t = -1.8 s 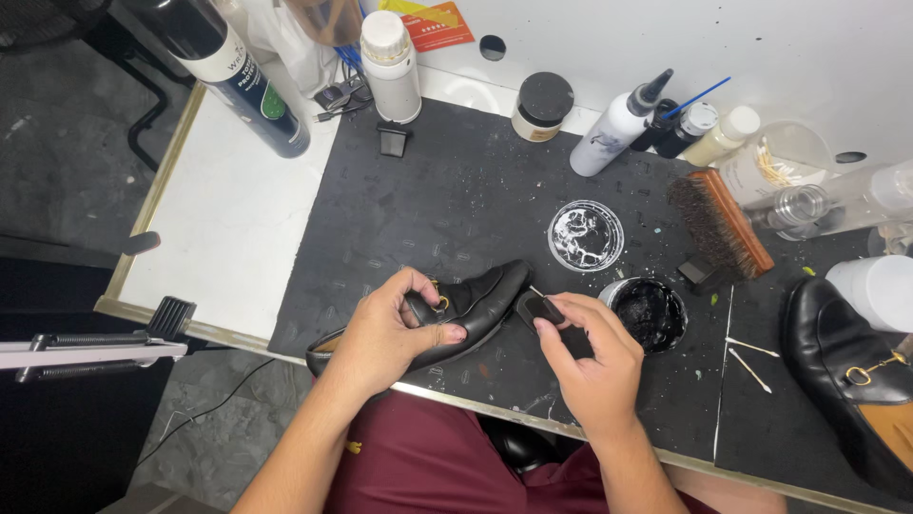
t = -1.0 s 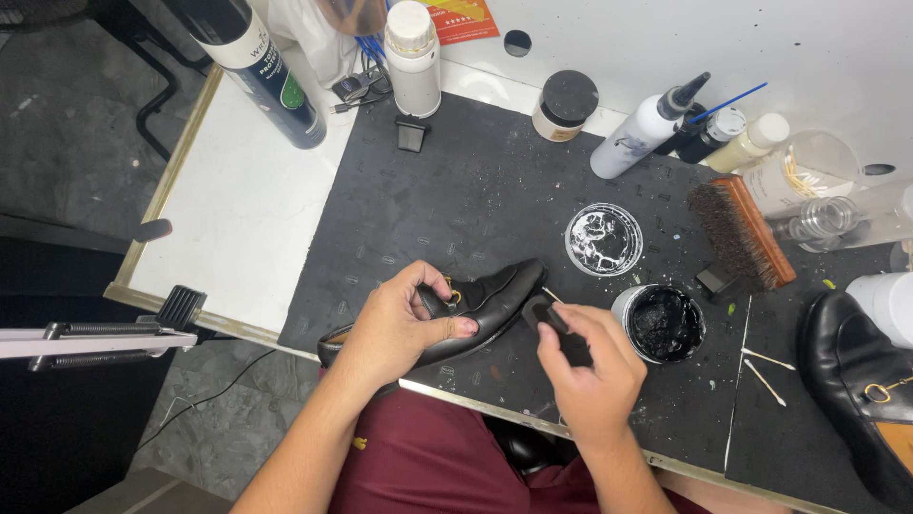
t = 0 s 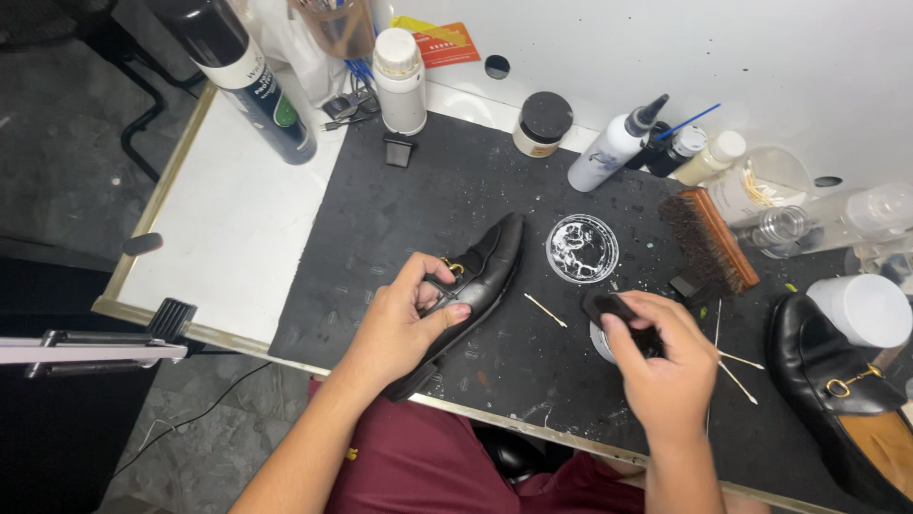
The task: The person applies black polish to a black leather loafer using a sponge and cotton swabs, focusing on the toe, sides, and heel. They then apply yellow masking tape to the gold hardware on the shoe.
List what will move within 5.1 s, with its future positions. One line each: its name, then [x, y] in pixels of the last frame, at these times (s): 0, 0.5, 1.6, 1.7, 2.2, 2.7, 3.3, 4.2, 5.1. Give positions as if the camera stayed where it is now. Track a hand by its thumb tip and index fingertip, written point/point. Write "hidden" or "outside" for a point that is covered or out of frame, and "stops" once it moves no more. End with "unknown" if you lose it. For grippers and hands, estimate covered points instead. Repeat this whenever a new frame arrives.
black leather loafer with gold buckle: [459, 297] [467, 294] [462, 287] [459, 285] [466, 286] [466, 283] [467, 283] [454, 279] [456, 253]
black sponge applicator: [609, 308] [545, 275] [479, 333] [500, 312] [480, 329] [465, 355] [451, 382] [644, 342] [477, 324]
left hand: [464, 309]/[444, 281] [467, 309]/[450, 281] [465, 288]/[446, 264] [465, 287]/[446, 263] [469, 288]/[450, 267] [470, 288]/[451, 266] [476, 287]/[434, 286] [476, 351]/[467, 336] [448, 302]/[437, 270]
right hand: [608, 319]/[621, 299] [542, 285]/[551, 261] [488, 339]/[498, 323] [500, 326]/[512, 310] [482, 343]/[491, 324] [470, 365]/[476, 347] [455, 386]/[459, 369] [638, 345]/[645, 327] [483, 336]/[489, 318]

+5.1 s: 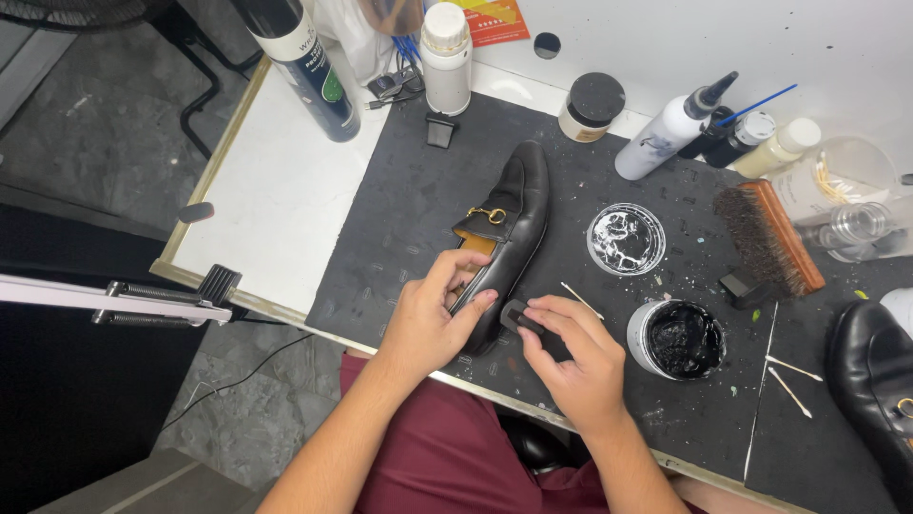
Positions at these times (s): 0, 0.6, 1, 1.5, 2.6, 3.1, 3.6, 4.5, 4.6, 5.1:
black leather loafer with gold buckle: [504, 243] [501, 243] [500, 243] [498, 243] [518, 233] [522, 246] [486, 235] [463, 260] [463, 259] [456, 261]
black sponge applicator: [521, 317] [519, 311] [509, 329] [490, 358] [550, 326] [524, 375] [696, 348] [597, 317] [595, 319] [579, 335]
left hand: [493, 293]/[483, 259] [483, 294]/[484, 256] [484, 293]/[481, 259] [484, 290]/[479, 259] [522, 294]/[500, 244] [550, 278]/[526, 215] [559, 327]/[555, 265] [588, 266]/[560, 142] stops
right hand: [526, 329]/[535, 311] [524, 323]/[533, 305] [515, 340]/[523, 325] [495, 373]/[501, 357] [549, 338]/[563, 319] [523, 388]/[531, 371] [698, 359]/[711, 342] [596, 335]/[608, 316] [592, 337]/[604, 317] [574, 351]/[593, 335]

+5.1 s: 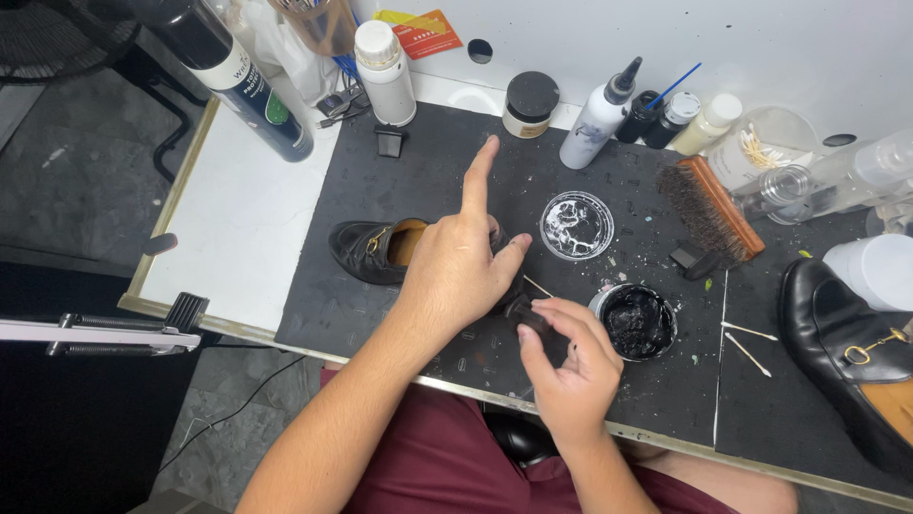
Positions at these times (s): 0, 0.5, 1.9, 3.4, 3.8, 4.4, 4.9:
black leather loafer with gold buckle: [399, 256] [398, 273] [427, 284] [430, 301] [431, 303] [424, 313] [443, 266]
black sponge applicator: [528, 316] [523, 321] [536, 283] [489, 299] [472, 317] [485, 338] [539, 316]
left hand: [523, 245]/[478, 133] [517, 239]/[467, 151] [449, 269]/[467, 196] [466, 263]/[460, 176] [465, 263]/[459, 175] [461, 256]/[450, 173] [456, 278]/[478, 195]
right hand: [526, 331]/[540, 313] [516, 330]/[534, 321] [539, 295]/[548, 273] [497, 313]/[504, 295] [479, 332]/[484, 313] [493, 350]/[497, 325] [549, 333]/[560, 305]

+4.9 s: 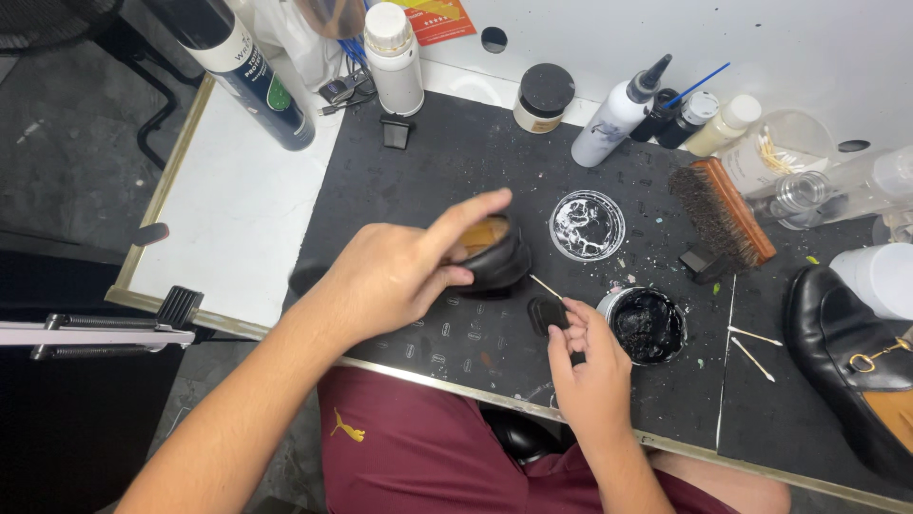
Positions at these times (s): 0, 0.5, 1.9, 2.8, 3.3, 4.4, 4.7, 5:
black leather loafer with gold buckle: [456, 264] [391, 242] [477, 271] [450, 307] [475, 338] [489, 338] stops
black sponge applicator: [548, 314] [692, 294] [639, 262] stops
cotton swab: hidden hidden hidden [809, 126] [514, 282] [454, 273] [463, 276] [474, 279]
left hand: [468, 276]/[496, 190] [411, 351]/[408, 303] [500, 358]/[417, 245] [337, 232]/[407, 223] [461, 197]/[491, 252] [491, 251]/[488, 267] stops
right hand: [556, 330]/[568, 302] [695, 309]/[712, 288] [799, 169]/[795, 164] [823, 125]/[812, 122] [541, 288]/[529, 268] [471, 276]/[448, 270] [481, 280]/[456, 275] [500, 281]/[467, 280]

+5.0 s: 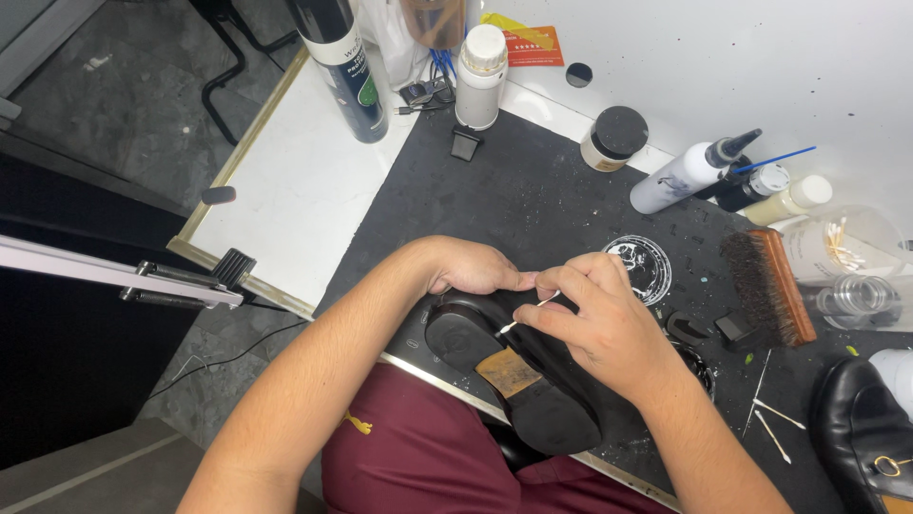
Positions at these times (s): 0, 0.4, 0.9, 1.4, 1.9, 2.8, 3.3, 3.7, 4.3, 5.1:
cotton swab: [526, 314] [540, 328] [547, 340] [551, 344] [506, 322] [530, 328] [517, 319] [527, 332] [564, 308] [537, 337]
left hand: [536, 280]/[523, 292] [542, 286]/[519, 284] [542, 287]/[524, 286] [539, 287]/[532, 279] stops
right hand: [551, 321]/[520, 314] [564, 339]/[535, 331] [558, 347]/[542, 345] [566, 346]/[553, 344] [520, 321]/[516, 313] [550, 332]/[526, 330] [529, 323]/[516, 319] [540, 333]/[530, 329] [565, 313]/[560, 310] [543, 340]/[554, 335]

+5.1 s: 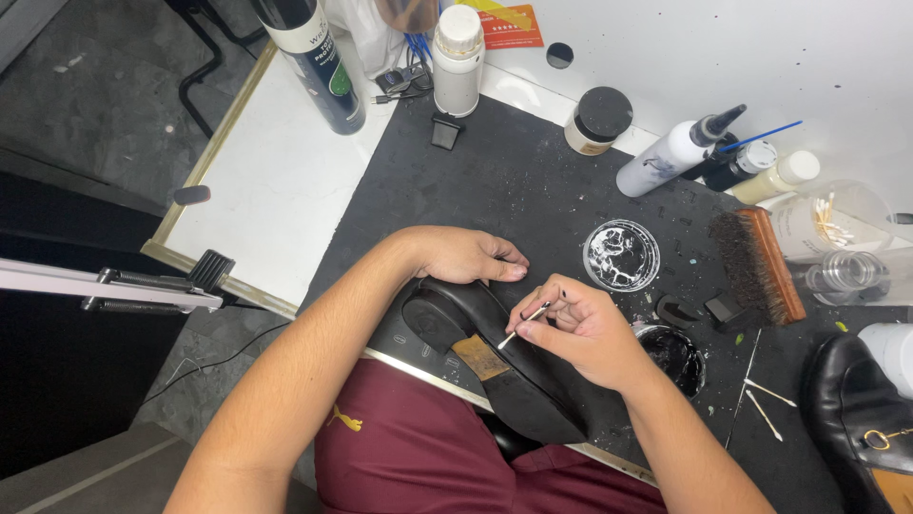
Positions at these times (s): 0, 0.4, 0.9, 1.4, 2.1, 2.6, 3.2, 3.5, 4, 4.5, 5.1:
black leather loafer with gold buckle: [494, 356] [493, 355] [473, 301] [450, 270] [462, 262] [474, 304] [461, 313] stops
cotton swab: [524, 324] [553, 356] [729, 322] [726, 236] [696, 209] stops
cotton swab: hidden hidden hidden hidden hidden hidden [858, 186] [646, 338] [514, 316] [510, 322] [519, 345]
left hand: [524, 274]/[523, 267] [521, 283]/[532, 261] [475, 253]/[497, 222] [422, 330]/[403, 276] [492, 294]/[472, 242] [512, 250]/[515, 209] [522, 282]/[529, 261] [533, 280]/[538, 266] stops
right hand: [527, 327]/[537, 321] [556, 360]/[573, 354] [744, 330]/[766, 331] [746, 252]/[772, 250] [826, 200]/[827, 199] [829, 219]/[830, 208] [836, 221]/[851, 218] [660, 349]/[671, 344] [521, 318]/[526, 313] [513, 323]/[521, 321] [522, 347]/[542, 345]

